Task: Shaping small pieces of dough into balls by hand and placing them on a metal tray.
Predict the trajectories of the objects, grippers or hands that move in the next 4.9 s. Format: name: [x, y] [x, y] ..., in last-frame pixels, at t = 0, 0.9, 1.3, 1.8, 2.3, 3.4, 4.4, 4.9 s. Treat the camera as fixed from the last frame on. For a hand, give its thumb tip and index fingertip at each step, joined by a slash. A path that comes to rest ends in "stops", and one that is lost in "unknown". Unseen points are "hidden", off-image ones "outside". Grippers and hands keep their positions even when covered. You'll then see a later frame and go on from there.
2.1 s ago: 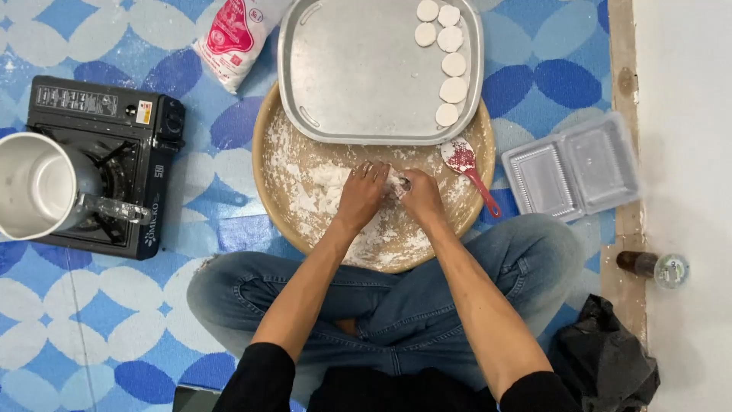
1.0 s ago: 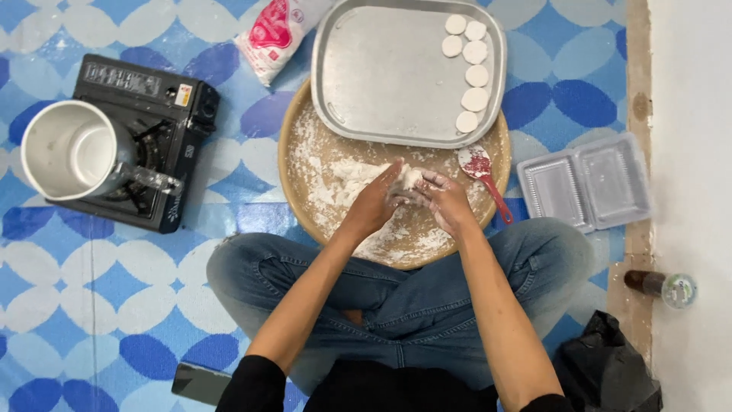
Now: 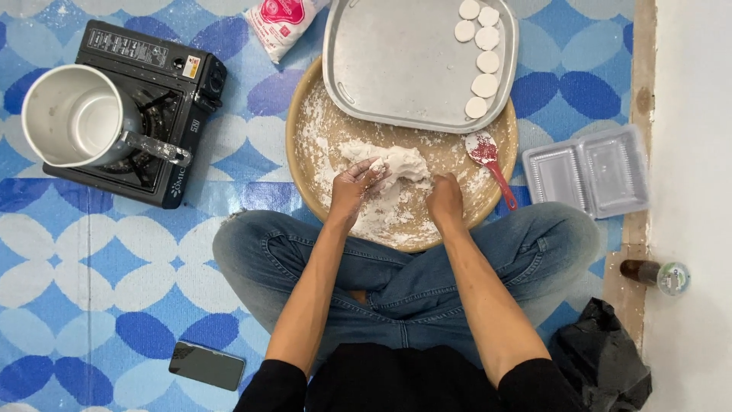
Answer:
small white dough ball: [379, 167] [377, 173] [381, 171] [384, 169] [381, 168] [381, 168] [389, 174] [390, 177]
left hand: [377, 171]/[375, 159] [377, 179]/[375, 164] [380, 177]/[379, 163] [385, 174]/[385, 161] [381, 174]/[380, 160] [382, 173]/[381, 161] [381, 175]/[382, 169] [391, 186]/[388, 164]
right hand: [436, 196]/[433, 184] [431, 190]/[428, 182] [418, 191]/[434, 184] [426, 188]/[429, 185] [440, 181]/[445, 183] [457, 179]/[446, 166] [432, 167]/[428, 167] [400, 192]/[397, 180]

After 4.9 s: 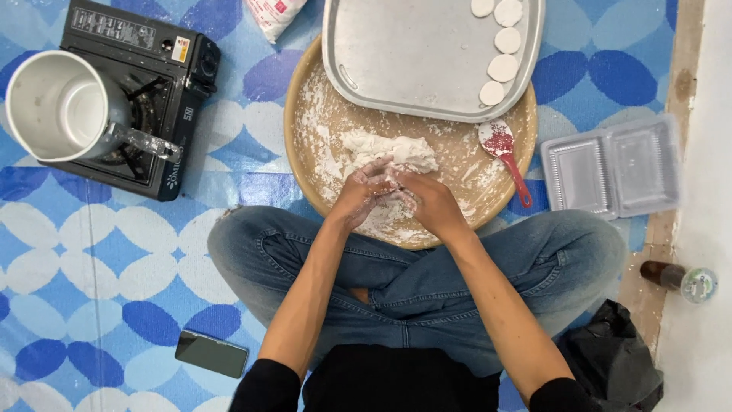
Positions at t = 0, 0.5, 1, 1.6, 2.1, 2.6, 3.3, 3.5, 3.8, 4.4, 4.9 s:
small white dough ball: [390, 176] [392, 180] [396, 176] [439, 168] [399, 173] [391, 180] [399, 181] [397, 185] [415, 174] [381, 180] [376, 184]
left hand: [392, 185]/[389, 159] [386, 185]/[390, 171] [388, 177]/[389, 166] [390, 181]/[388, 162] [401, 178]/[403, 168] [373, 164]/[388, 166] [393, 187]/[396, 166] [392, 187]/[390, 166] [374, 161]/[399, 159] [364, 152]/[396, 157] [379, 162]/[380, 148]
right hand: [400, 195]/[397, 181] [401, 197]/[399, 178] [395, 190]/[401, 156] [432, 166]/[433, 157] [433, 161]/[411, 168] [391, 193]/[392, 172] [387, 207]/[400, 151] [395, 199]/[395, 175] [404, 173]/[402, 162] [416, 169]/[425, 141] [421, 162]/[422, 148]

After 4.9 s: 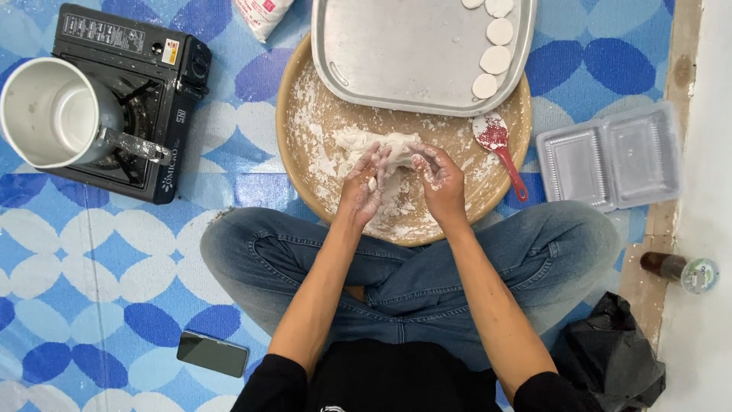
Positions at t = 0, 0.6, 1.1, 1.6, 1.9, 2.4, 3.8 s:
small white dough ball: [373, 182] [380, 178] [390, 169] [390, 168] [393, 179] [402, 167] hidden
left hand: [375, 159]/[376, 146] [365, 159]/[387, 156] [351, 154]/[392, 155] [341, 153]/[389, 147] [336, 153]/[392, 140] [345, 145]/[388, 135] [357, 145]/[414, 127]
right hand: [416, 158]/[416, 144] [417, 157]/[414, 149] [402, 175]/[398, 168] [396, 173]/[395, 169] [396, 187]/[395, 184] [404, 177]/[409, 165] [326, 254]/[333, 132]

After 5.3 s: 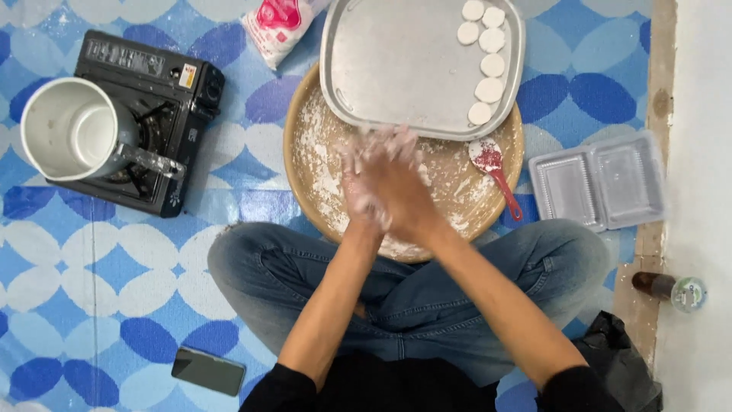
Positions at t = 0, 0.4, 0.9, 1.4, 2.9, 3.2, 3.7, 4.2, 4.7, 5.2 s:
small white dough ball: hidden hidden hidden hidden [405, 194] [399, 194] [389, 195] [378, 196] [382, 190] [385, 185]
left hand: [337, 155]/[378, 145] [355, 158]/[401, 144] [334, 162]/[390, 140] [346, 172]/[383, 140] [347, 153]/[413, 155] [359, 151]/[420, 134] [371, 170]/[413, 166] [346, 150]/[395, 148] [376, 164]/[416, 162] [357, 160]/[396, 157]
right hand: [352, 202]/[352, 160] [342, 180]/[343, 122] [351, 180]/[360, 123] [376, 160]/[385, 101] [394, 177]/[391, 111] [345, 240]/[345, 174] [394, 165]/[393, 106] [407, 153]/[383, 99] [378, 158]/[371, 95] [394, 202]/[389, 186]

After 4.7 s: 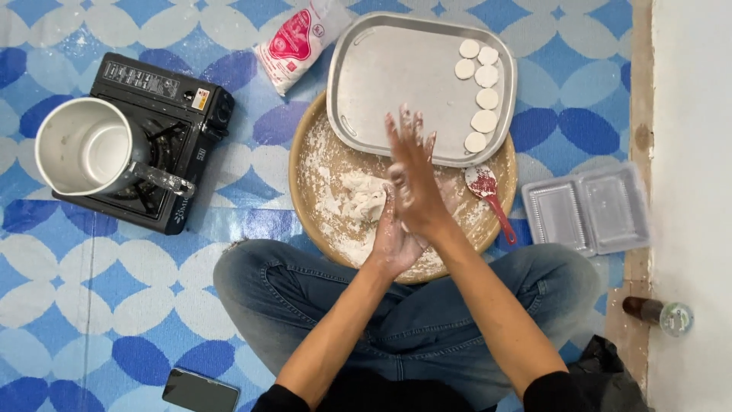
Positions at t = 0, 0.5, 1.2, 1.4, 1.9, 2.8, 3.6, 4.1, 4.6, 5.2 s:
small white dough ball: [393, 206] [395, 202] [400, 203] [402, 199] [414, 195] [412, 200] [402, 201] [409, 202] [403, 197] [415, 201]
left hand: [388, 181]/[425, 181] [369, 177]/[406, 176] [366, 173]/[403, 169] [369, 175]/[398, 167] [415, 212]/[406, 177] [411, 213]/[412, 185] [398, 199]/[402, 191] [406, 210]/[406, 195] [393, 202]/[403, 201] [407, 204]/[408, 194]
right hand: [392, 174]/[389, 117] [403, 217]/[399, 202] [403, 210]/[404, 202] [406, 206]/[407, 198] [421, 196]/[422, 188] [422, 202]/[424, 197] [410, 209]/[410, 195] [415, 202]/[416, 198] [409, 205]/[406, 197] [422, 204]/[414, 177]

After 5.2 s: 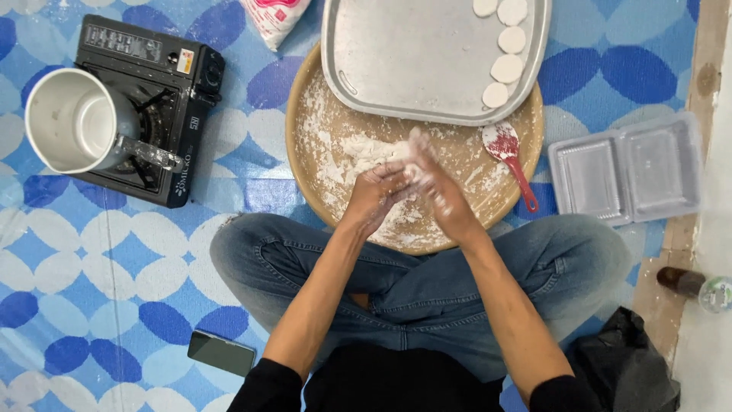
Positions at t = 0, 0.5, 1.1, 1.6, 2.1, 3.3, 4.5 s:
small white dough ball: [412, 174] hidden hidden hidden [381, 178] [378, 190] [394, 189]
left hand: [405, 176]/[407, 164] [397, 167]/[400, 161] [386, 171]/[396, 161] [365, 154]/[380, 163] [361, 148]/[379, 157] [335, 141]/[390, 127] [348, 143]/[415, 138]
right hand: [417, 181]/[408, 147] [447, 148]/[440, 169] [434, 160]/[430, 165] [424, 152]/[419, 179] [432, 156]/[432, 150] [395, 162]/[381, 113] [414, 154]/[403, 109]

